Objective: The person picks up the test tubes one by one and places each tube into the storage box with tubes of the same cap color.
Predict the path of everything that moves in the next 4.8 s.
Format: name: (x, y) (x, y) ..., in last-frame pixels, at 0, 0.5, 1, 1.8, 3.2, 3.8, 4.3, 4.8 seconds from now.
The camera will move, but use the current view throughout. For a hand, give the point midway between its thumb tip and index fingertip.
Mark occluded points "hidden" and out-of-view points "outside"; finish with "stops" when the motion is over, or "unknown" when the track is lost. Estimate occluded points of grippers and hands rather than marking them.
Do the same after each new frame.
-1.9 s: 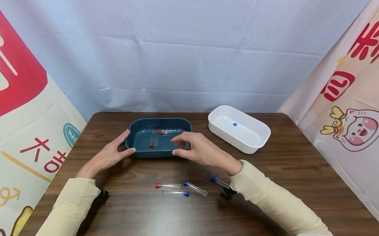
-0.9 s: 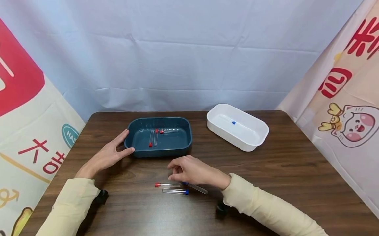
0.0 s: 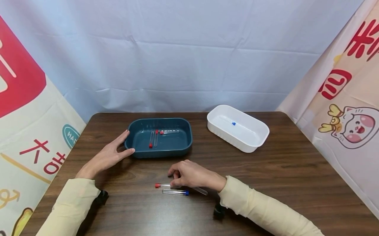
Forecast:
red-capped test tube: (168, 186) (167, 184) (166, 175) stops
right hand: (174, 181) (173, 180) (171, 177) (168, 176) stops

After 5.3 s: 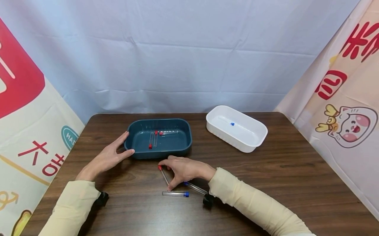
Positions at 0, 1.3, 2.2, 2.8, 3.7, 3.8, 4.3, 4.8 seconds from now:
red-capped test tube: (163, 176) (163, 167) (169, 141) (166, 135) (163, 136) stops
right hand: (167, 177) (166, 168) (173, 142) (169, 136) (166, 136) stops

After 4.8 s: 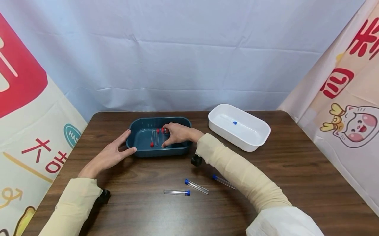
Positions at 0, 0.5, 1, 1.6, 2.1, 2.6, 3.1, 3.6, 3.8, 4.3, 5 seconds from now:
right hand: (166, 136) (166, 136) (168, 131) (186, 126) (203, 127) (218, 129) (236, 132) (255, 132) (261, 132) (268, 134) (270, 135)

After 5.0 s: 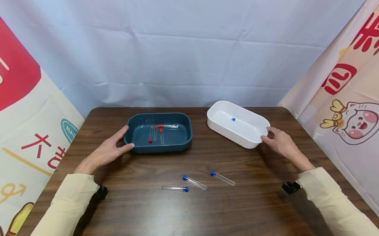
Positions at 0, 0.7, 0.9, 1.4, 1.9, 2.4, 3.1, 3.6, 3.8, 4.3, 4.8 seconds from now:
white storage box: (239, 124) (236, 127) (236, 128) (235, 130) (234, 132) stops
left hand: (136, 135) (136, 135) (136, 135) (135, 135) (135, 135) (135, 134) (135, 135) (136, 135) (136, 133) (146, 137) (167, 158)

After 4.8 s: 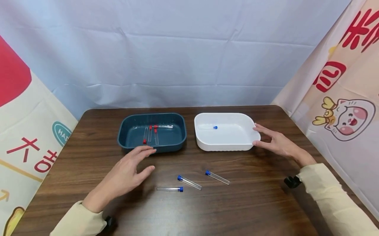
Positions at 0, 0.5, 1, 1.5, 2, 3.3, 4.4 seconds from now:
left hand: (160, 159) (172, 177) (177, 189) (175, 192) (172, 191) (172, 185) (175, 182)

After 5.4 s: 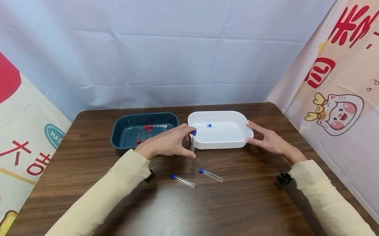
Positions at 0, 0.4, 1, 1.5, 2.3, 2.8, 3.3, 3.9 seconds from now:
blue-capped test tube: (193, 142) (203, 133) (215, 129) (215, 127) (217, 125) (215, 132) stops
left hand: (201, 142) (211, 134) (222, 128) (222, 128) (223, 125) (222, 125) (219, 122) (215, 121)

